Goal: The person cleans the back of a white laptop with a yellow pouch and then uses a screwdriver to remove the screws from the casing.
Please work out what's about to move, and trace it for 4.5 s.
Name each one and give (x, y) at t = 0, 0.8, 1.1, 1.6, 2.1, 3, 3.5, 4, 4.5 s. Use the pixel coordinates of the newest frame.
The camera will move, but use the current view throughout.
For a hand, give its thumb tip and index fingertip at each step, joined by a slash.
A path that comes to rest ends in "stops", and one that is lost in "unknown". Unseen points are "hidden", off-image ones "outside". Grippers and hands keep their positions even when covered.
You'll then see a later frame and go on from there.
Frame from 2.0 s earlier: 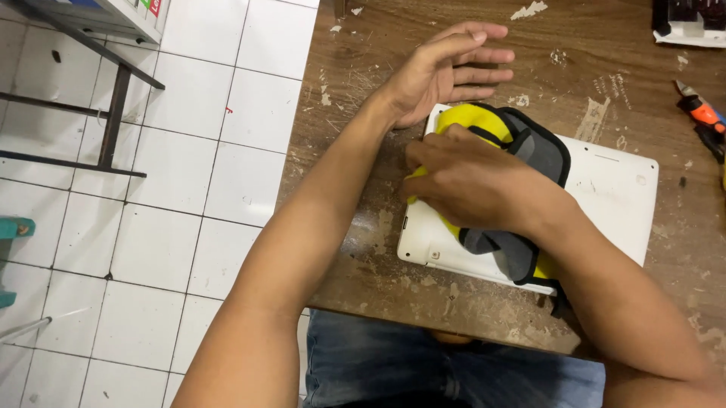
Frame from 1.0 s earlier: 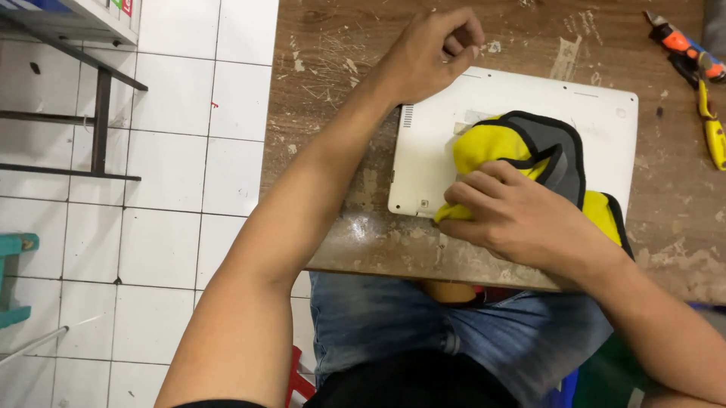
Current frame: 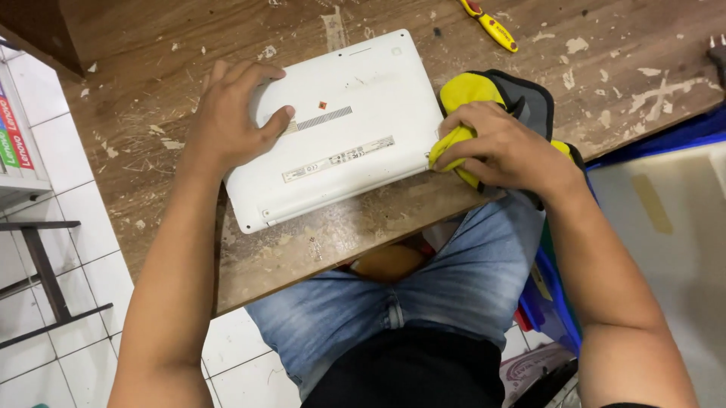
yellow and grey cloth pouch: (503, 130) (456, 56) (468, 51) (460, 47) (478, 68) (459, 53) stops
left hand: (289, 109)/(282, 77) (287, 104)/(278, 74) (287, 99)/(275, 69) (283, 90)/(273, 69) (276, 92)/(275, 76) stops
right hand: (456, 152)/(439, 168) (385, 32)/(370, 33) (399, 21)/(407, 27) (382, 32)/(388, 37) (406, 32)/(413, 36) (370, 39)/(384, 38) (372, 36)/(378, 32) stops

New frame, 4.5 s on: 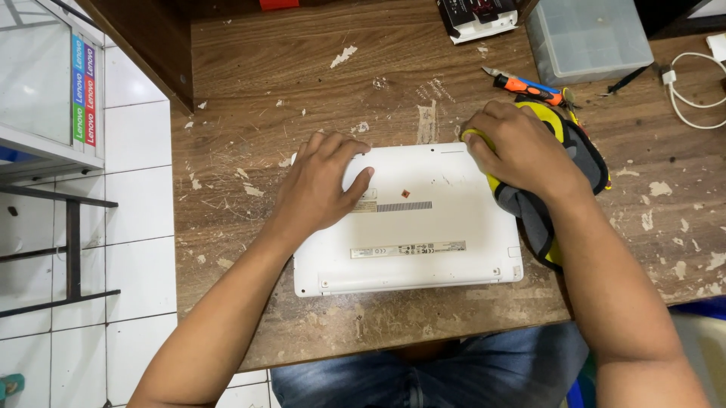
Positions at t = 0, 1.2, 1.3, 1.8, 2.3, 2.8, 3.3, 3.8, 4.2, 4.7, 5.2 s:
white laptop: (406, 218) (408, 219) (408, 219) (407, 220) (390, 225) stops
yellow and grey cloth pouch: (547, 176) (550, 180) (545, 176) (554, 193) (539, 197) (541, 203) (541, 202) (537, 195) (536, 191) (539, 189) (543, 191)
right hand: (467, 138)/(468, 135) (476, 140)/(479, 135) (465, 140)/(464, 134) (496, 141)/(496, 135) (480, 139)/(477, 135) (484, 145)/(483, 149) (485, 144)/(483, 150) (474, 136)/(476, 135) stops

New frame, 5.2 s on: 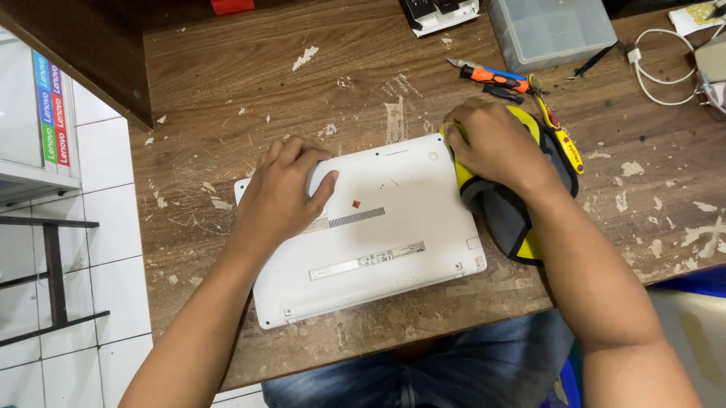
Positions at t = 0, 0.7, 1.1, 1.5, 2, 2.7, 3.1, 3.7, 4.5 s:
white laptop: (361, 229) (362, 229) (361, 230) (361, 229) (361, 230) (357, 231) (338, 233) (333, 226) (326, 221)
yellow and grey cloth pouch: (516, 181) (519, 185) (520, 192) (520, 192) (519, 195) (521, 193) (516, 197) (526, 213) (517, 228)
left hand: (332, 176)/(328, 160) (333, 175)/(329, 161) (333, 176)/(330, 162) (334, 175)/(330, 162) (337, 176)/(332, 164) (354, 180)/(327, 158) (337, 169)/(305, 183) (320, 157)/(292, 183) (315, 150)/(288, 179)
right hand: (449, 128)/(449, 127) (453, 132)/(459, 140) (456, 137)/(463, 148) (456, 145)/(464, 157) (455, 138)/(461, 152) (437, 141)/(445, 155) (437, 152)/(431, 156) (436, 181)/(434, 176) (458, 235)/(450, 225)

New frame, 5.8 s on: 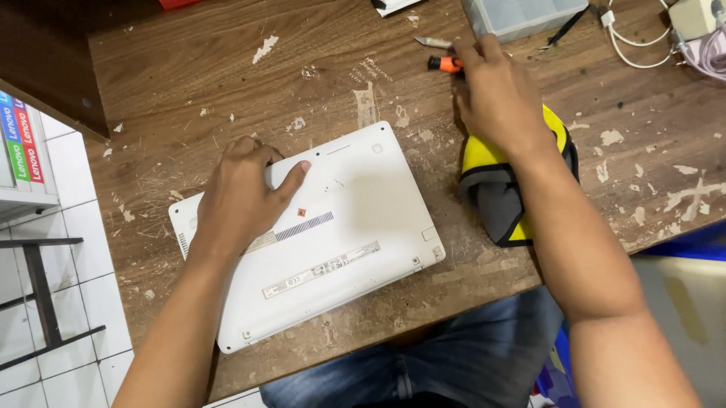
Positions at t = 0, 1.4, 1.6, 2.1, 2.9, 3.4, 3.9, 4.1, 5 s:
white laptop: (307, 235) (318, 254) stops
orange and black screwdriver: (458, 65) (409, 109) (408, 109) (400, 108) (407, 108) (399, 118) (405, 113) (397, 112) (415, 108)
left hand: (304, 166)/(277, 164) (318, 190)/(295, 188) (318, 190)/(296, 187) (378, 166)/(353, 88) (400, 108)/(424, 75) (399, 107)/(419, 83) (408, 119)/(412, 95) (403, 109)/(404, 86) (417, 106)/(416, 94)
right hand: (460, 83)/(459, 43) (394, 121)/(418, 105) (390, 124)/(416, 108) (386, 125)/(401, 117) (390, 121)/(423, 129) (399, 137)/(389, 128) (407, 126)/(396, 128) (404, 128)/(390, 123) (391, 130)/(395, 107)

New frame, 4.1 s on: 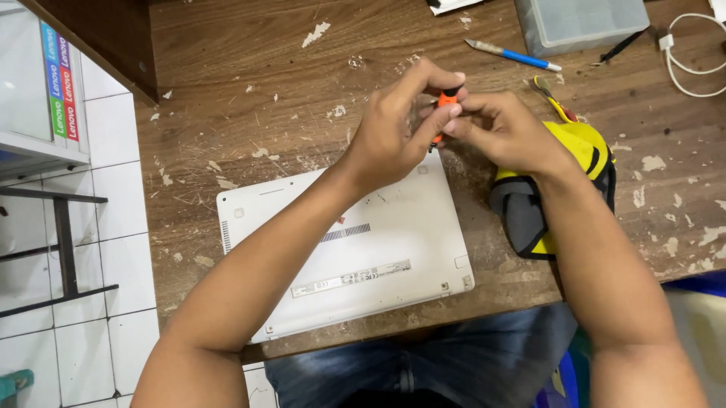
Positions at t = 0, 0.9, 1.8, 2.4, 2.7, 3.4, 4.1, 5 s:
orange and black screwdriver: (444, 110) (463, 108) (443, 99) (445, 107) (445, 108) (447, 113) (447, 104) (447, 105)
left hand: (455, 107)/(460, 84) (471, 105)/(471, 93) (475, 105)/(454, 69) (461, 104)/(455, 79) (455, 108)/(458, 82) (471, 120)/(461, 87) (450, 95)/(463, 70) (450, 102)/(462, 79)
right hand: (446, 127)/(433, 121) (433, 128)/(441, 105) (437, 123)/(450, 124) (442, 133)/(445, 135) (431, 152)/(441, 136) (446, 137)/(456, 134) (444, 129)/(442, 139) (441, 139)/(430, 131)

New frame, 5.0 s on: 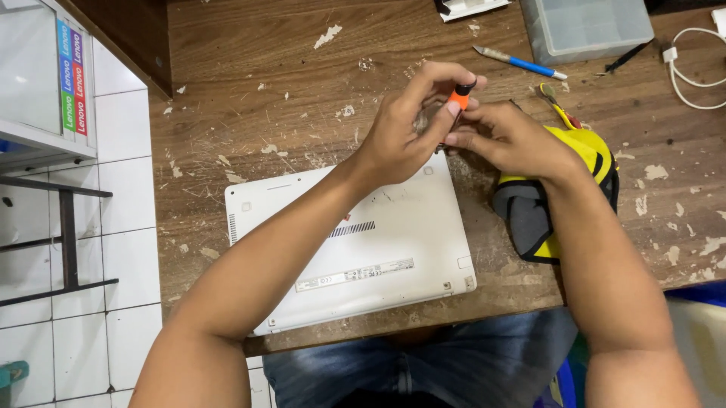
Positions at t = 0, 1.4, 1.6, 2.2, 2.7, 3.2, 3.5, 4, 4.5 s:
left hand: (458, 104)/(471, 81) (465, 117)/(466, 83) (453, 112)/(469, 78) (461, 103)/(465, 73) (454, 96)/(466, 69) (464, 103)/(468, 77) stops
right hand: (447, 141)/(436, 134) (442, 148)/(441, 138) (443, 136)/(445, 136) (441, 134)/(448, 133) (440, 134)/(434, 127) (438, 144)/(433, 133) (437, 142)/(442, 138) (434, 161)/(441, 147) (448, 146)/(446, 140)

